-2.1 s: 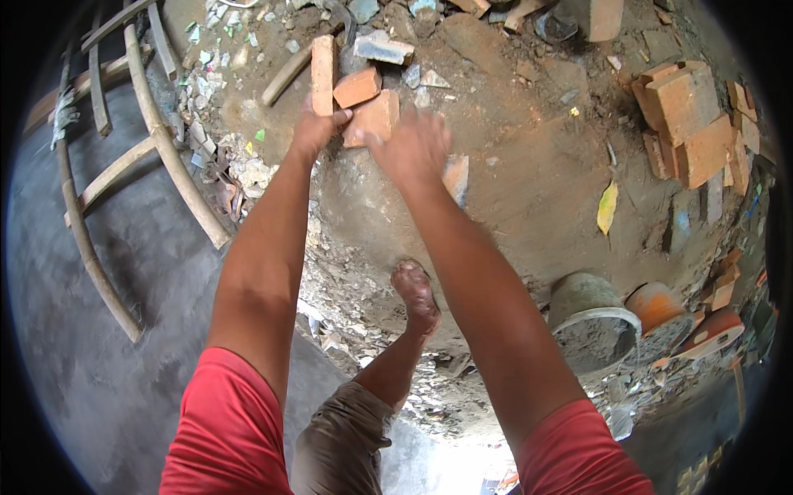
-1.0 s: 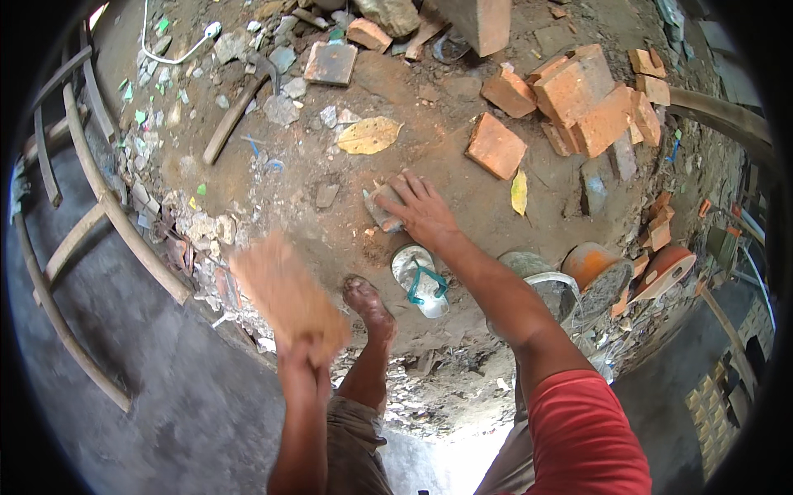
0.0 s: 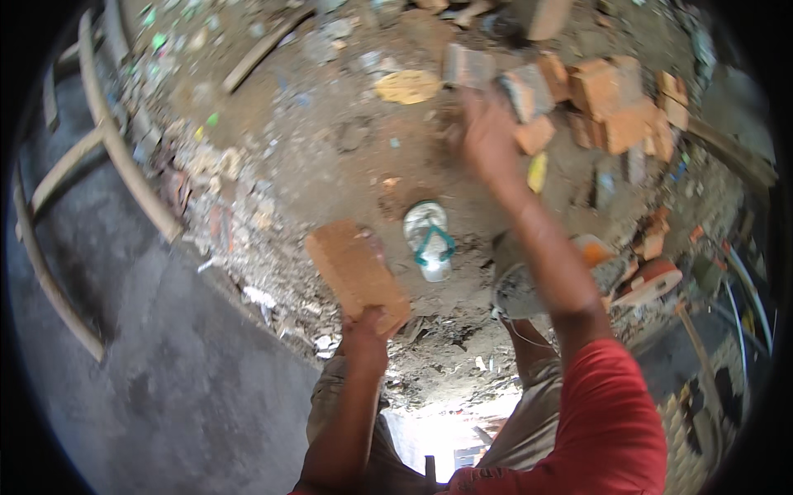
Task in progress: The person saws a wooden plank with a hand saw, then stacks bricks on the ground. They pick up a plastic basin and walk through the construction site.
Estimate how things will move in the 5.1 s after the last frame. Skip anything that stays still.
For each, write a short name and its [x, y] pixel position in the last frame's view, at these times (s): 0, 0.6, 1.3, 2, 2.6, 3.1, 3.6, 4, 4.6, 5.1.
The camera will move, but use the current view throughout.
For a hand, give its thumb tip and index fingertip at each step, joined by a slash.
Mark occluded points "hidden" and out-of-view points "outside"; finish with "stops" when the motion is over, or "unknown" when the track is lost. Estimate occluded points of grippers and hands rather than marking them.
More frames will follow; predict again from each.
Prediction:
whole orange brick: [357, 275] [610, 199] [626, 113] [626, 113] [626, 113] [626, 113] [626, 113] [626, 113] [650, 119] [667, 154]
left hand: [383, 312]/[363, 289] [571, 228]/[541, 187] [523, 105]/[506, 110] outside/[404, 470] [520, 494]/[489, 461] [588, 404]/[578, 388] [592, 236]/[579, 205] [575, 48]/[545, 60] [647, 59]/[633, 24] [633, 71]/[636, 54]
right hand: [458, 125]/[466, 87] [581, 234]/[626, 202] [616, 198]/[645, 179] [577, 429]/[561, 418] [581, 430]/[573, 410] [580, 402]/[581, 384] [569, 355]/[573, 355] [626, 159]/[655, 139] [626, 136]/[647, 112] [637, 149]/[655, 134]

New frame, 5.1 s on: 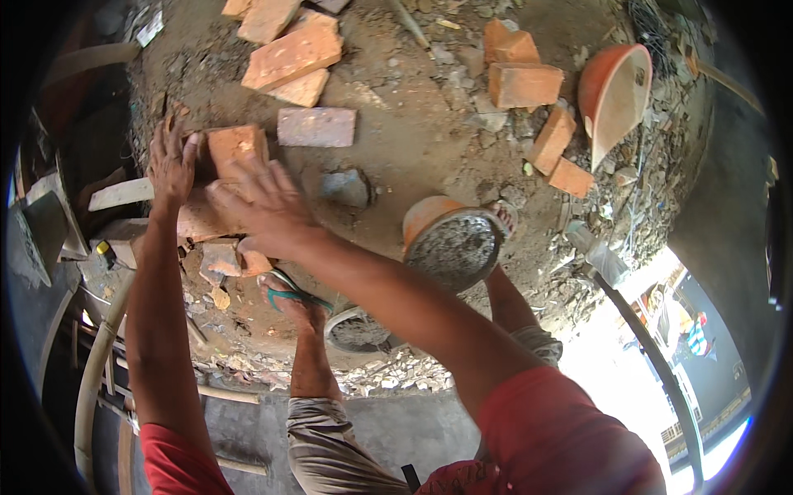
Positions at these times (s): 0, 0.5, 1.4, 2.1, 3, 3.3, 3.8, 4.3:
whole orange brick: [525, 84] [525, 84] [199, 241] [184, 211] [174, 202] [170, 207] [167, 198] [168, 185]
whole orange brick: [571, 178] [562, 175] [349, 156] [211, 163] hidden hidden hidden hidden
whole orange brick: [515, 52] [515, 52] [515, 52] [509, 50] [221, 176] stops
whole orange brick: [551, 140] [551, 140] [551, 140] [551, 140] [551, 140] [551, 140] [551, 148] [224, 236]
left hand: [192, 138]/[177, 122] [504, 103]/[525, 65] [250, 243]/[219, 247] [231, 228]/[165, 232] [164, 215]/[158, 204] [166, 238]/[183, 223] [163, 232]/[179, 217] [337, 441]/[315, 418]
right hand: [241, 226]/[224, 184] [565, 162]/[555, 180] [369, 207]/[374, 125] [486, 70]/[534, 37] [193, 199]/[259, 133] [460, 138]/[499, 129] [542, 156]/[555, 157] [276, 258]/[235, 193]

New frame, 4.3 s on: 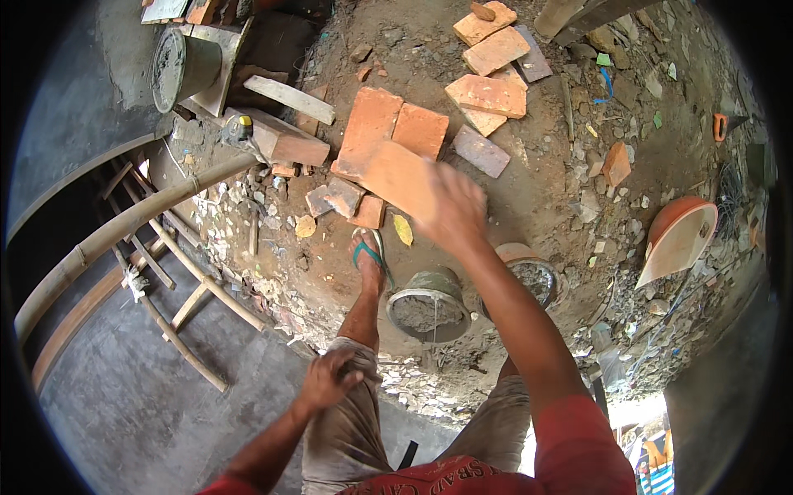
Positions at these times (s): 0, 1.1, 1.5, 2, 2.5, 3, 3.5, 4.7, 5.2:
whole orange brick: [399, 181] [364, 173] stops
grey bucket of mortar: [429, 308] [429, 308] [429, 308] [429, 308] [429, 308] [429, 308] [428, 306] [435, 273] [435, 273]
left hand: [362, 379]/[352, 353] [356, 375]/[347, 358] [364, 374]/[353, 355] [354, 186]/[339, 158] [356, 200]/[348, 178] [332, 385]/[326, 365] [356, 393]/[341, 374] [377, 382]/[363, 363] [451, 442]/[440, 413]
right hand: [423, 218]/[433, 161] [435, 338]/[440, 337] [418, 327]/[446, 316] [371, 222]/[399, 205] [382, 223]/[412, 212] [417, 344]/[433, 312] [413, 346]/[420, 350] [477, 419]/[482, 406] [534, 420]/[527, 401]

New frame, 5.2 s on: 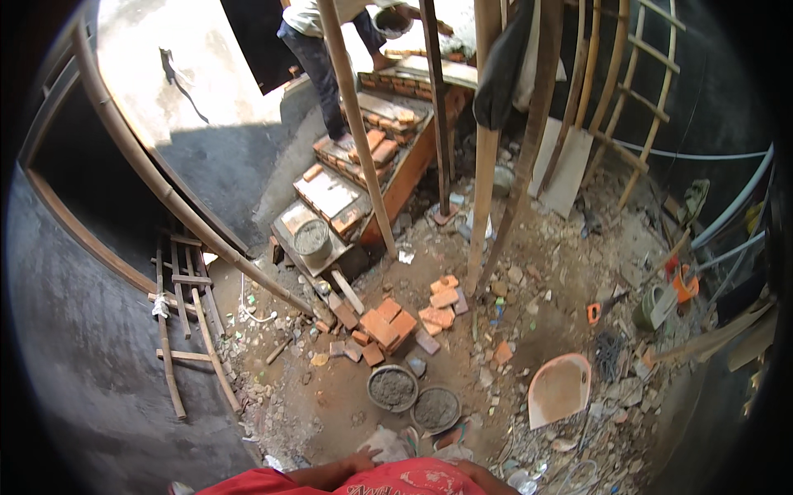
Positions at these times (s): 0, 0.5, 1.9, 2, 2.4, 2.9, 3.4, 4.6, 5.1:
orange cut plastic basin: [559, 390] [559, 390] [559, 390] [559, 390] [556, 387] [568, 406] [578, 410] outside outside
left hand: [384, 462]/[379, 450] [390, 470]/[389, 464] outside/[409, 491] outside outside outside [454, 445]/[449, 439] [490, 470]/[491, 462] unknown
right hand: [445, 473]/[439, 465] [486, 464]/[492, 465] [515, 456]/[517, 445] [526, 436]/[528, 429] [542, 372]/[542, 363] [574, 409]/[575, 408] [592, 427]/[604, 417] outside outside

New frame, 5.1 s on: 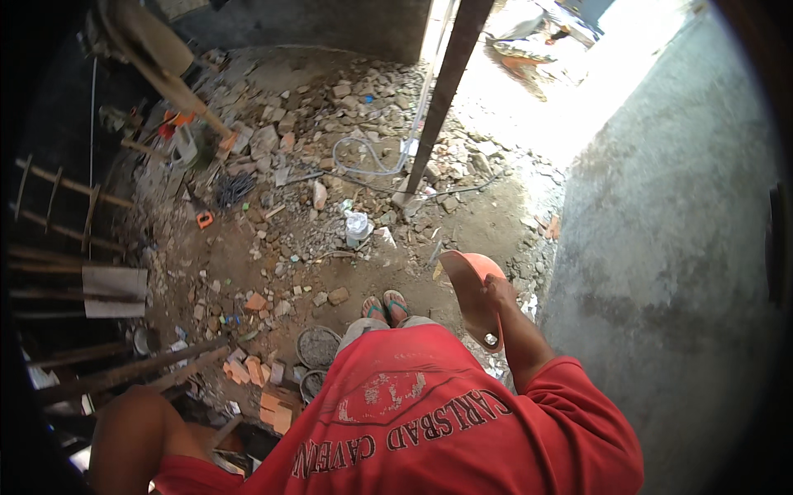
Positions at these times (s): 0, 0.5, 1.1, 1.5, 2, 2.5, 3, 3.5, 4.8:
orange cut plastic basin: [475, 297] [499, 325] [564, 248] [594, 116] [540, 8] outside outside outside outside
right hand: [484, 292]/[489, 286] [513, 341]/[519, 341] [552, 271]/[558, 274] [580, 148]/[586, 153] [548, 37]/[553, 43] outside outside outside outside

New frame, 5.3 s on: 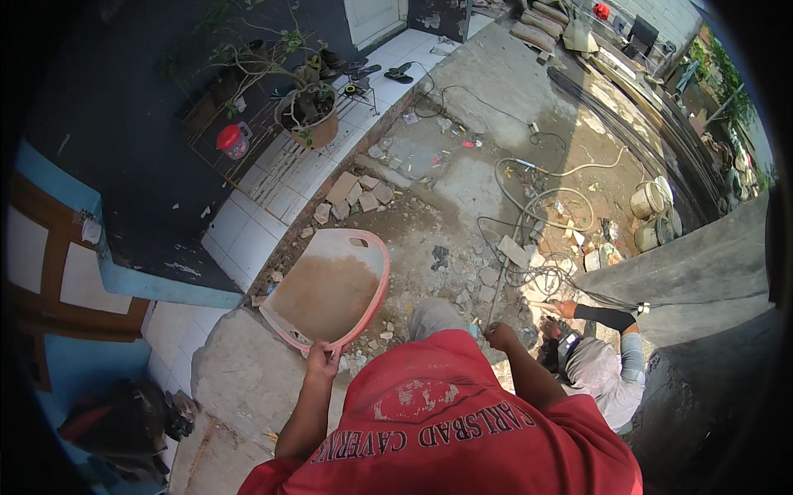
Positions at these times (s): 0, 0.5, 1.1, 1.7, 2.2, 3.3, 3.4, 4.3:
orange cut plastic basin: [327, 292] [388, 145] [443, 76] [527, 78] [561, 83] [611, 81] [612, 82] [674, 123]
left hand: [324, 340]/[329, 333] [354, 178]/[360, 181] [414, 86]/[416, 89] [502, 76]/[505, 81] [541, 74]/[543, 81] [602, 78]/[602, 81] [603, 78]/[604, 82] [667, 119]/[668, 122]
right hand: [485, 334]/[487, 335] [446, 259]/[450, 266] [483, 194]/[486, 204] [524, 165]/[523, 174] [579, 124]/[578, 130] [658, 129]/[658, 132] [658, 128]/[658, 132] [678, 162]/[678, 164]

